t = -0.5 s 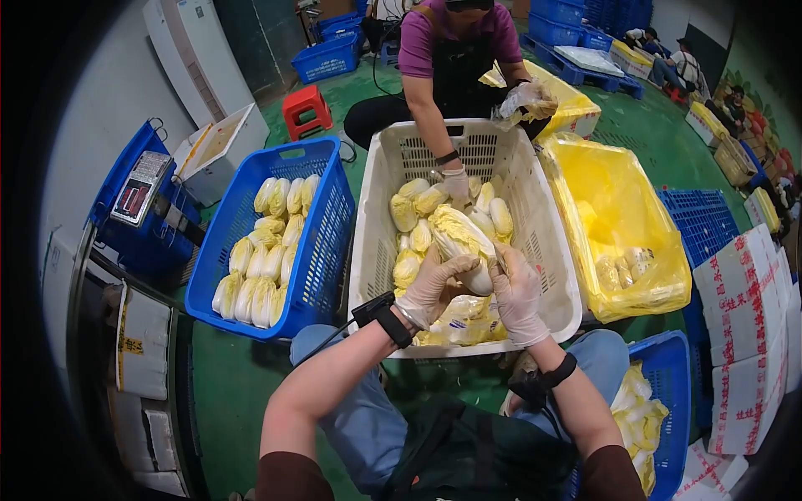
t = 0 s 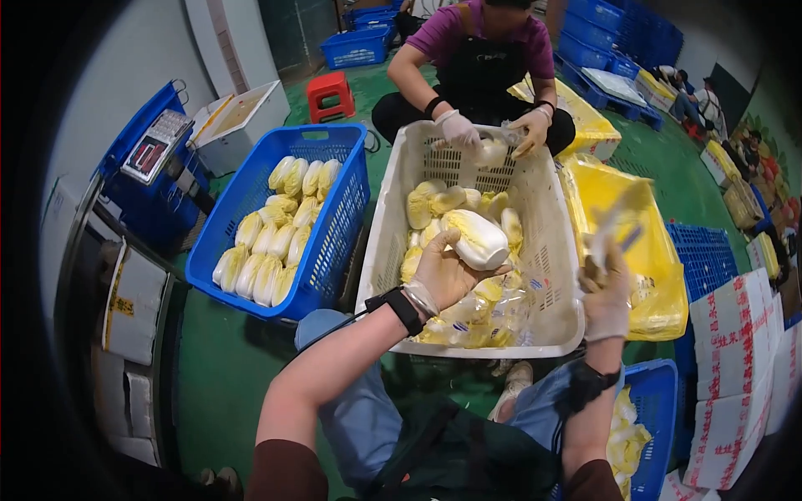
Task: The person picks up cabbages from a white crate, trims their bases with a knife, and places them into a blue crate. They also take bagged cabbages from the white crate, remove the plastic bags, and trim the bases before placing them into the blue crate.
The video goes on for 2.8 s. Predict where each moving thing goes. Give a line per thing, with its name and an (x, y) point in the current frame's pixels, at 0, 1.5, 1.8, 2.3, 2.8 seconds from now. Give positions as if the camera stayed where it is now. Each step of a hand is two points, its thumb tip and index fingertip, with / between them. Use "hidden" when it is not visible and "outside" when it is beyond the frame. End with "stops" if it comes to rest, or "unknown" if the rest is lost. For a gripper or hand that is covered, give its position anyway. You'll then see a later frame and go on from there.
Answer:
yellow-white baby cabbage: (475, 238) (298, 212) (313, 217) (300, 211) (300, 211)
small trimming knife: (606, 235) (554, 243) (551, 243) (547, 245) (540, 245)
left hand: (457, 231)/(486, 228) (285, 204)/(270, 202) (302, 208)/(294, 200) (260, 214)/(260, 214) (255, 229)/(235, 222)
right hand: (617, 249)/(601, 245) (543, 237)/(533, 236) (539, 238)/(531, 238) (536, 241)/(529, 242) (528, 244)/(523, 248)

